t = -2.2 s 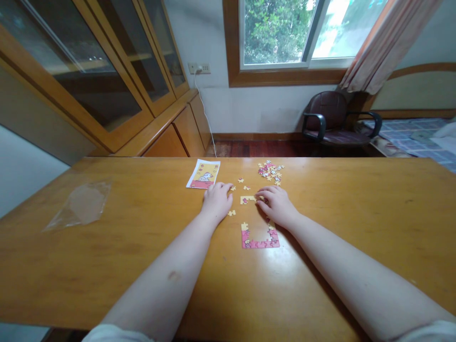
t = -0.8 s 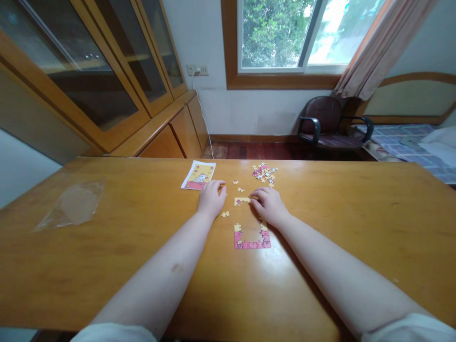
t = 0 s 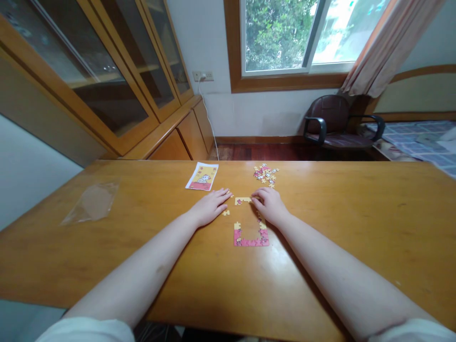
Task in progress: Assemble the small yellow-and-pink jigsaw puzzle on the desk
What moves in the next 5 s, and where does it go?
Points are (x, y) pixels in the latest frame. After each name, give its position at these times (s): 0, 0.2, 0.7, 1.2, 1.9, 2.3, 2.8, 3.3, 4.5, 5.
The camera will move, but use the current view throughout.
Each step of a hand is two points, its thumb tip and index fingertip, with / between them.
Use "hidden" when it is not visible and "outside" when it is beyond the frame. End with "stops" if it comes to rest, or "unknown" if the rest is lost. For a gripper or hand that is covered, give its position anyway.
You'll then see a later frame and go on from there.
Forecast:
yellow puzzle edge piece: (227, 212) (227, 212) (227, 212) (229, 214) (230, 219) (229, 219) (231, 221) (228, 227) (239, 220) (238, 222)
yellow puzzle edge piece: (222, 197) (222, 200) (221, 208) stops
yellow puzzle edge piece: (231, 196) (224, 204) stops
left hand: (226, 206)/(232, 194) (222, 225)/(224, 205) (220, 194)/(222, 195) (228, 215)/(230, 215) (228, 218)/(231, 221) (228, 223)/(225, 220) (228, 221)/(229, 222) (223, 227)/(224, 227) (235, 219)/(238, 221) (234, 220)/(238, 221)
right hand: (253, 199)/(252, 199) (253, 199)/(252, 200) (253, 199)/(252, 200) (254, 199)/(253, 201) (254, 199)/(253, 202) (254, 199)/(253, 202) (254, 199)/(253, 202) (254, 200)/(253, 202) (241, 234)/(241, 232) (241, 234)/(242, 232)

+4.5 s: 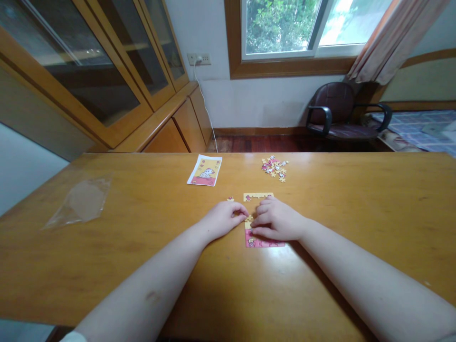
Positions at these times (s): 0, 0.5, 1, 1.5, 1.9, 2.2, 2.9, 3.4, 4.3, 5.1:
yellow puzzle edge piece: (229, 205) (229, 205) (229, 205) (229, 205) (228, 207) (230, 215) (232, 213) (235, 217) (248, 217) (248, 215)
left hand: (245, 217)/(248, 219) (244, 218)/(247, 219) (244, 218)/(247, 219) (223, 199)/(221, 196) (227, 210)/(224, 208) (229, 216)/(226, 214) (232, 215)/(231, 213) (230, 221)/(231, 219) (244, 219)/(246, 220) (241, 217)/(241, 221)
right hand: (254, 234)/(253, 232) (253, 234)/(253, 231) (253, 234)/(252, 229) (254, 227)/(252, 223) (254, 225)/(253, 224) (254, 224)/(253, 224) (254, 224)/(253, 223) (254, 224)/(254, 224) (253, 219)/(253, 218) (254, 222)/(252, 219)

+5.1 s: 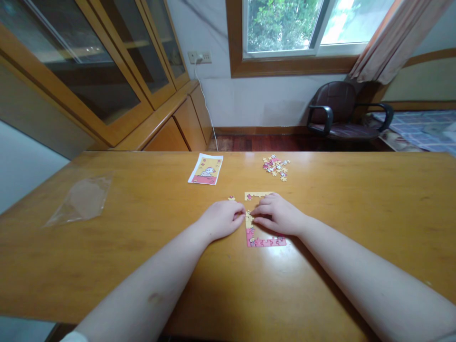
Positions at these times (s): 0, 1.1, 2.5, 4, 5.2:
yellow puzzle edge piece: hidden hidden (237, 214) (249, 210) (247, 211)
left hand: (242, 216)/(242, 220) (242, 217)/(243, 217) (235, 215)/(234, 214) (247, 209)/(248, 209) (228, 200)/(232, 199)

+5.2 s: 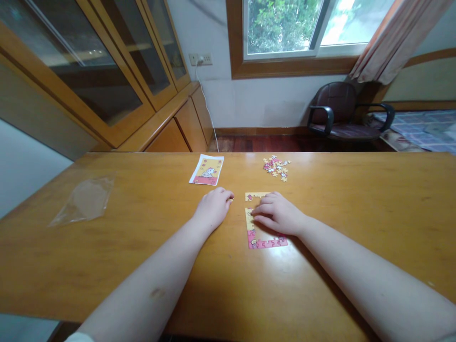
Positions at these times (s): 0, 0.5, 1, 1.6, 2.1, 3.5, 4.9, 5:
yellow puzzle piece with red spot: (231, 199) (228, 199) (227, 199) (226, 208) (246, 203) stops
left hand: (229, 200)/(233, 199) (229, 200)/(228, 201) (226, 201)/(227, 200) (225, 210)/(223, 208) (244, 204)/(246, 201) (243, 203)/(245, 200) (245, 206)/(244, 205) (245, 206)/(244, 206)
right hand: (255, 219)/(254, 217) (256, 219)/(254, 218) (256, 218)/(254, 217) (256, 217)/(254, 218) (255, 217)/(252, 217) (254, 220)/(250, 216) (253, 212)/(251, 208) (253, 213)/(251, 208)

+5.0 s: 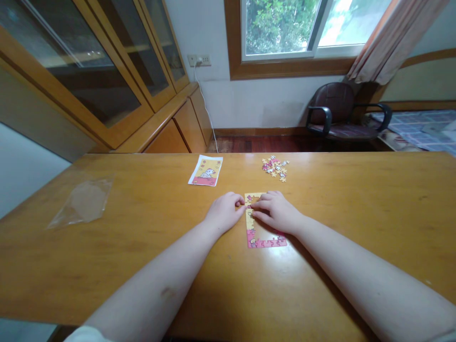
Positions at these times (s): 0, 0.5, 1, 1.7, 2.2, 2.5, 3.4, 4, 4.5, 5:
left hand: (244, 207)/(243, 206) (243, 208)/(242, 206) (242, 209)/(244, 208) (242, 210)/(242, 208) (241, 205)/(243, 203) (242, 207)/(245, 208) (248, 215)/(251, 198) (248, 215)/(251, 206) (243, 208)/(249, 208) (240, 207)/(248, 208)
right hand: (252, 213)/(250, 209) (254, 212)/(251, 208) (253, 214)/(250, 208) (253, 216)/(255, 218) (253, 219)/(250, 214) stops

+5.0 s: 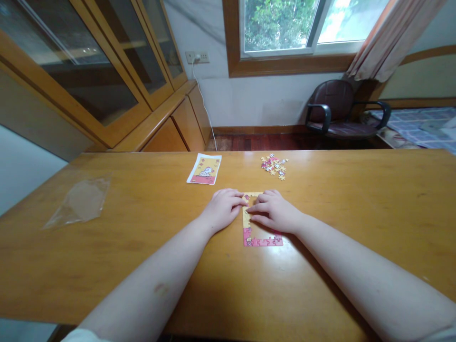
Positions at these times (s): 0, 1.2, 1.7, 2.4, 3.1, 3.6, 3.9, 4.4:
left hand: (239, 205)/(247, 207) (250, 241)/(250, 198) (251, 232)/(250, 199) (247, 229)/(249, 198) (245, 230)/(251, 200) (247, 212)/(249, 196) (243, 192)/(241, 193) (245, 175)/(244, 179)
right hand: (252, 219)/(248, 213) (271, 248)/(259, 195) (264, 229)/(259, 192) (268, 199)/(267, 198) (268, 199)/(267, 200) (270, 196)/(268, 199) (285, 176)/(283, 177) (281, 169)/(284, 168)

